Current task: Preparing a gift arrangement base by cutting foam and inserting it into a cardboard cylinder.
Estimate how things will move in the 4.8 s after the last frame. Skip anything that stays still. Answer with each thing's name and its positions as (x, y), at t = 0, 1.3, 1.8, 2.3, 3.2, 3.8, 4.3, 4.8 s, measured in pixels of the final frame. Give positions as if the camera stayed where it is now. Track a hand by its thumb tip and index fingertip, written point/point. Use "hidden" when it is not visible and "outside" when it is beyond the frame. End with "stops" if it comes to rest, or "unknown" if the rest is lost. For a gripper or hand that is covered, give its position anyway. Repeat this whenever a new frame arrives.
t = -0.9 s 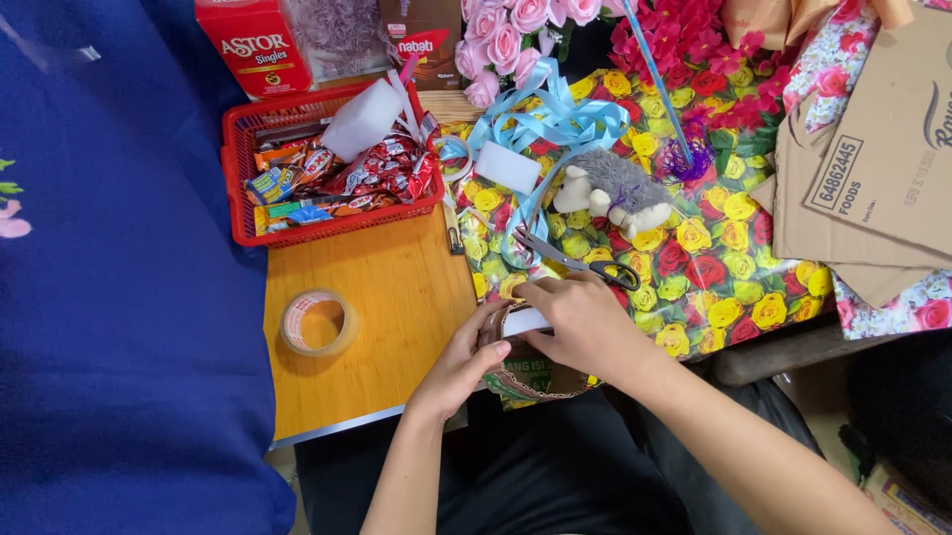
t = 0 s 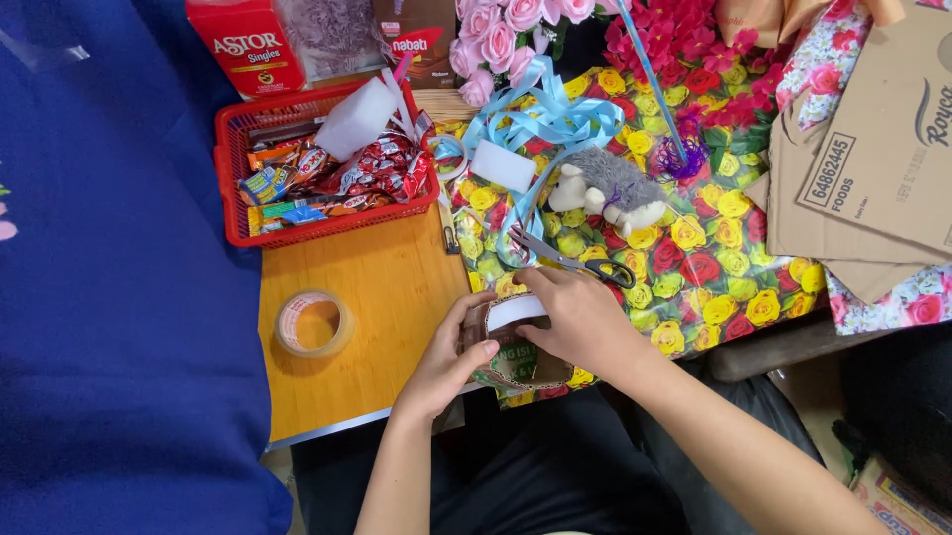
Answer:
green and brown cardboard cylinder: (519, 351) (507, 328) (508, 327) (506, 328) (507, 329) (528, 333) (528, 341) (501, 333)
white foam block: (515, 311) (501, 295) (499, 295) (501, 294) (503, 292) (536, 299) hidden hidden
left hand: (505, 347)/(499, 294) (469, 297)/(485, 290) (469, 297)/(483, 294) (471, 294)/(480, 295) (477, 283)/(487, 291) (469, 279)/(465, 228) (561, 395)/(482, 295) (431, 332)/(492, 300)
right hand: (525, 329)/(515, 280) (520, 297)/(518, 278) (518, 296)/(523, 285) (514, 300)/(521, 285) (511, 297)/(523, 288) (543, 298)/(517, 271) (581, 310)/(543, 292) (520, 390)/(496, 372)

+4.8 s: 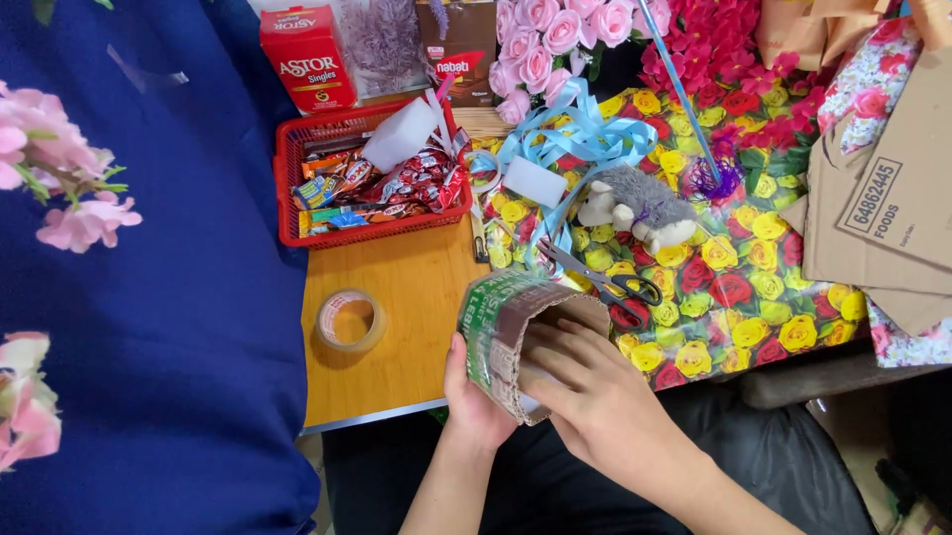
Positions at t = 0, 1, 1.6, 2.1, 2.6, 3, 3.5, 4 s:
green and brown cardboard cylinder: (524, 339) (486, 346) (513, 356) (511, 343) (506, 347) (516, 334) stops
white foam block: hidden (496, 366) (538, 389) hidden hidden hidden hidden hidden
left hand: (457, 333)/(517, 307) (408, 335)/(481, 289) (446, 351)/(503, 313) (438, 312)/(501, 297) (433, 319)/(494, 301) (449, 318)/(521, 300) (446, 309)/(508, 287) (443, 312)/(498, 290)
right hand: (536, 391)/(514, 373) (647, 366)/(611, 401) (528, 456)/(521, 381) (489, 423)/(521, 375) (488, 433)/(531, 393) (491, 410)/(527, 360) (488, 410)/(530, 371) (481, 405)/(525, 373)

